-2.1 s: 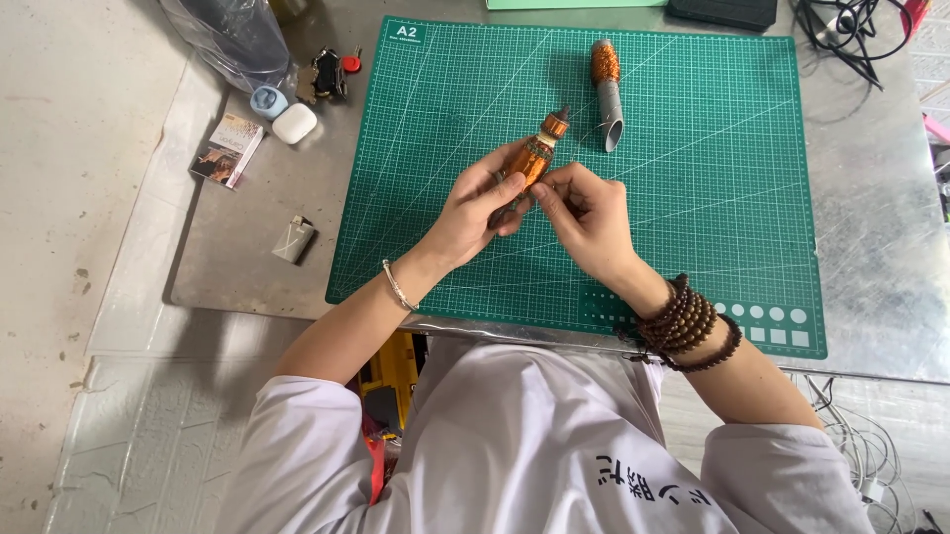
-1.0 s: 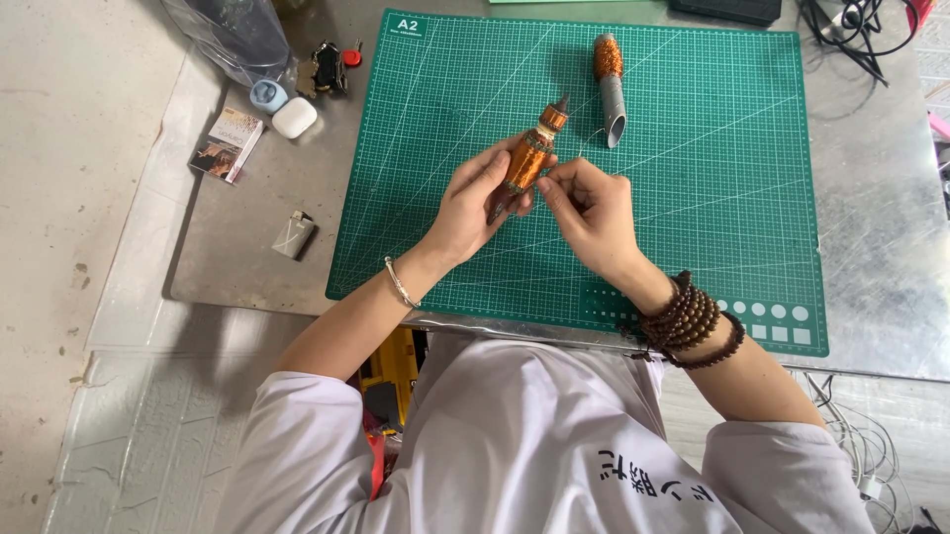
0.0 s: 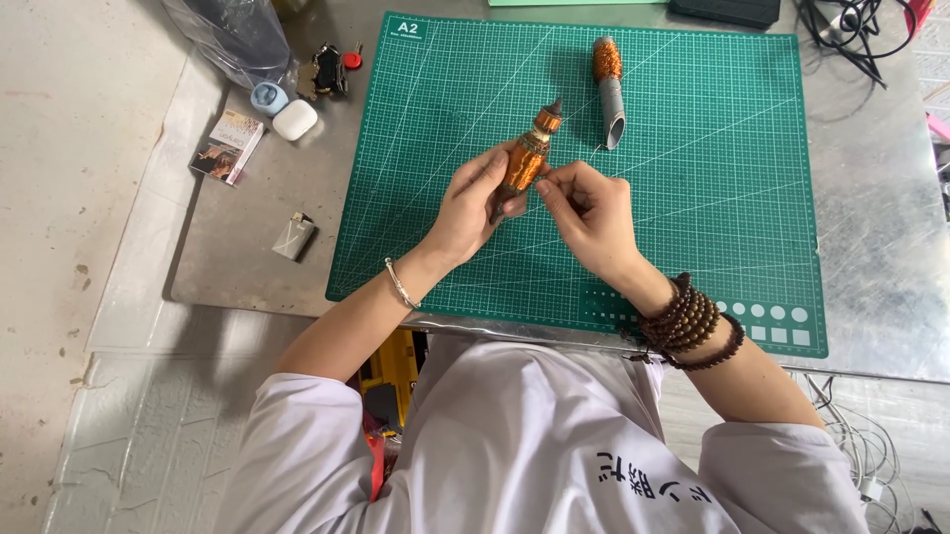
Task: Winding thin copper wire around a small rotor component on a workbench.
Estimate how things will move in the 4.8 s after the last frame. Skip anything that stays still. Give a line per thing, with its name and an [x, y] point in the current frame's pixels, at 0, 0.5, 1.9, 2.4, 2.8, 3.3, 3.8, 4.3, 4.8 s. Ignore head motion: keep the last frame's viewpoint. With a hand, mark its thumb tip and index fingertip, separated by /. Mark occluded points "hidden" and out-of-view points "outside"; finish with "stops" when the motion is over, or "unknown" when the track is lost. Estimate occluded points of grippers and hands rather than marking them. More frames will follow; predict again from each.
left hand: [507, 154]/[538, 138] [523, 168]/[543, 145] [529, 173]/[540, 139] [525, 173]/[542, 142] [524, 171]/[541, 142] [511, 164]/[535, 141] [507, 157]/[536, 144] [524, 168]/[540, 148] [512, 156]/[538, 146]

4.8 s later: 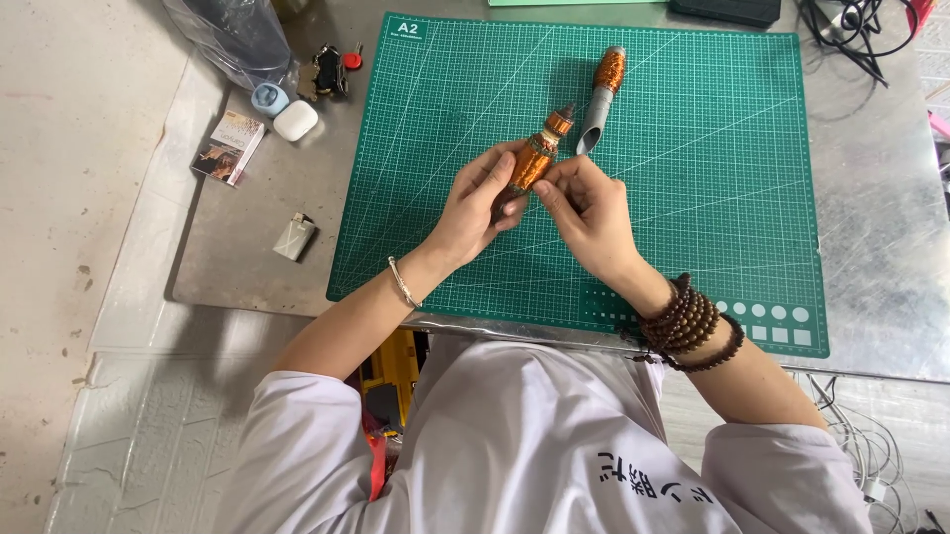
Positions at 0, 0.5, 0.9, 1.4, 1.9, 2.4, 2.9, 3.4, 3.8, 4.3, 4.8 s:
copper-wound motor rotor: [531, 165] [533, 165] [566, 150] [578, 137] [577, 136] [575, 137] [574, 141] stops
left hand: [512, 155]/[538, 145] [509, 151]/[540, 142] [518, 145]/[530, 121] [527, 183]/[530, 140] [519, 181]/[524, 148] [511, 173]/[521, 148] [511, 152]/[521, 136] [517, 161]/[528, 122] [539, 181]/[547, 151] [534, 176]/[531, 168] [528, 173]/[543, 123]
right hand: [541, 183]/[541, 189] [538, 180]/[523, 186] [567, 168]/[551, 181] [586, 148]/[571, 167] [585, 146]/[574, 168] [583, 146]/[576, 172] [580, 152]/[576, 175] [576, 153]/[572, 171] stops

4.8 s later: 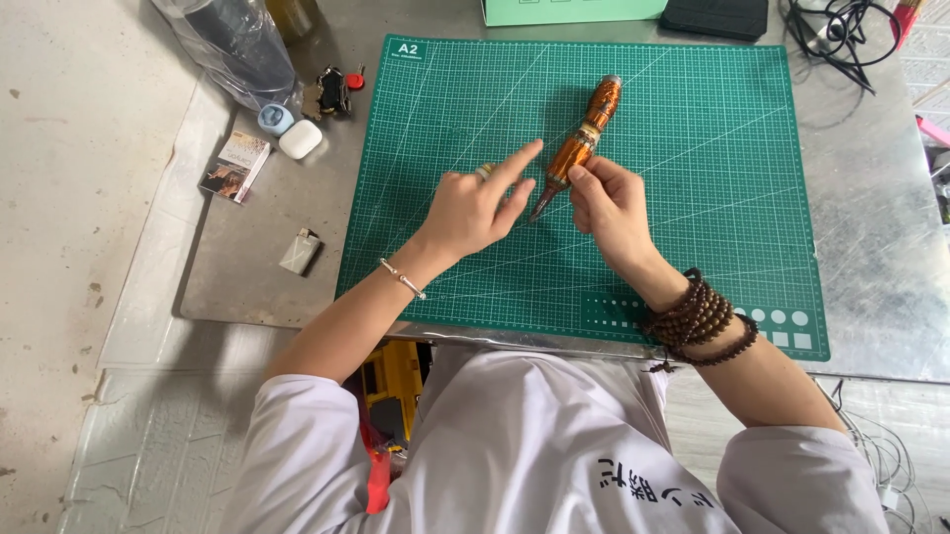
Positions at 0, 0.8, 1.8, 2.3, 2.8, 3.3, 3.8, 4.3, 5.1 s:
copper-wound motor rotor: [568, 159] [552, 168] [535, 167] [537, 178] stops
left hand: [528, 187]/[542, 140] [543, 184]/[560, 163] [533, 180]/[551, 164] [528, 175]/[555, 174] [528, 181]/[551, 165] [525, 176]/[547, 163] [529, 185]/[550, 165] [526, 179]/[550, 157] [526, 184]/[547, 157]
right hand: [573, 167]/[566, 190] [548, 186]/[552, 197] [547, 195]/[549, 201] stops

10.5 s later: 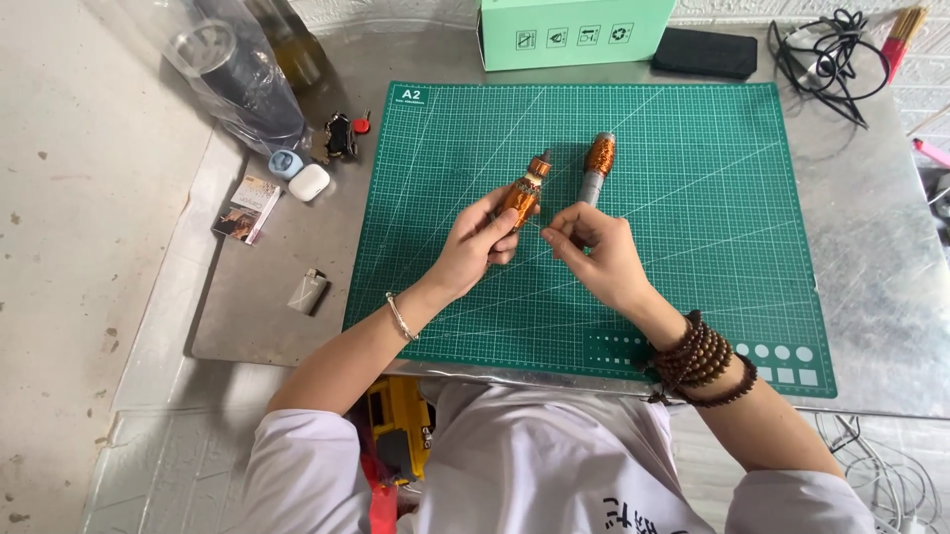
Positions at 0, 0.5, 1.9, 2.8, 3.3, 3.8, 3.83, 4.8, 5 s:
copper-wound motor rotor: [518, 203] [513, 206] [522, 215] [513, 209] [520, 216] [530, 223] [528, 223] [518, 207] [519, 209]
gray tube spool of copper wire: [594, 178] [594, 178] [590, 185] [575, 189] stops
left hand: [517, 213]/[528, 187] [514, 215]/[525, 187] [519, 225]/[540, 191] [513, 223]/[524, 193] [523, 227]/[534, 195] [531, 235]/[542, 204] [530, 234]/[541, 202] [507, 217]/[524, 186] [505, 215]/[523, 186]
right hand: [546, 236]/[546, 233] [575, 228]/[571, 231] [598, 204]/[596, 213] [537, 238]/[532, 217] [541, 237]/[541, 235] [559, 239]/[560, 239] [558, 240]/[559, 240] [545, 249]/[547, 250] [549, 245]/[547, 246]

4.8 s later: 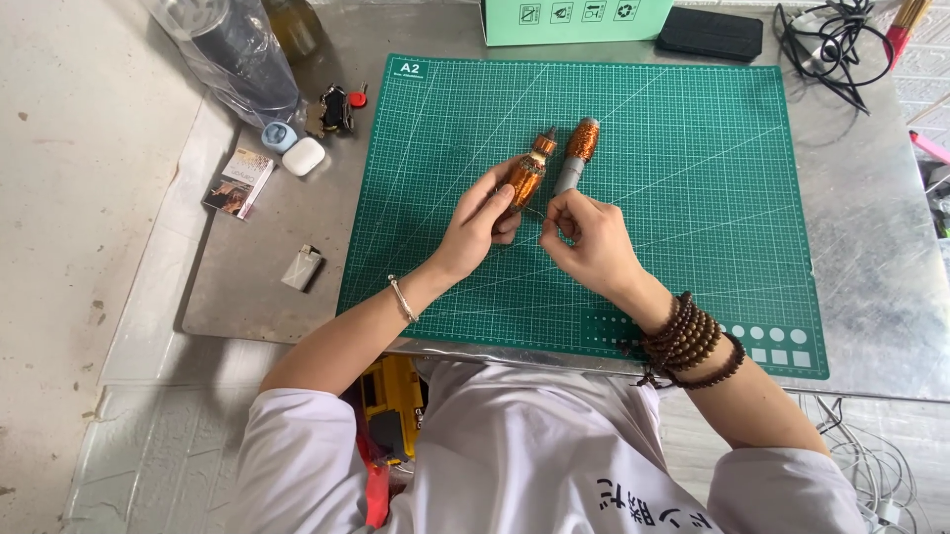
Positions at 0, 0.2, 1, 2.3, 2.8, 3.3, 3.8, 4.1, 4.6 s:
left hand: [512, 191]/[529, 160] [510, 188]/[528, 160] [504, 178]/[529, 158] [509, 181]/[536, 170] [508, 187]/[530, 179] [512, 183]/[536, 165] stops

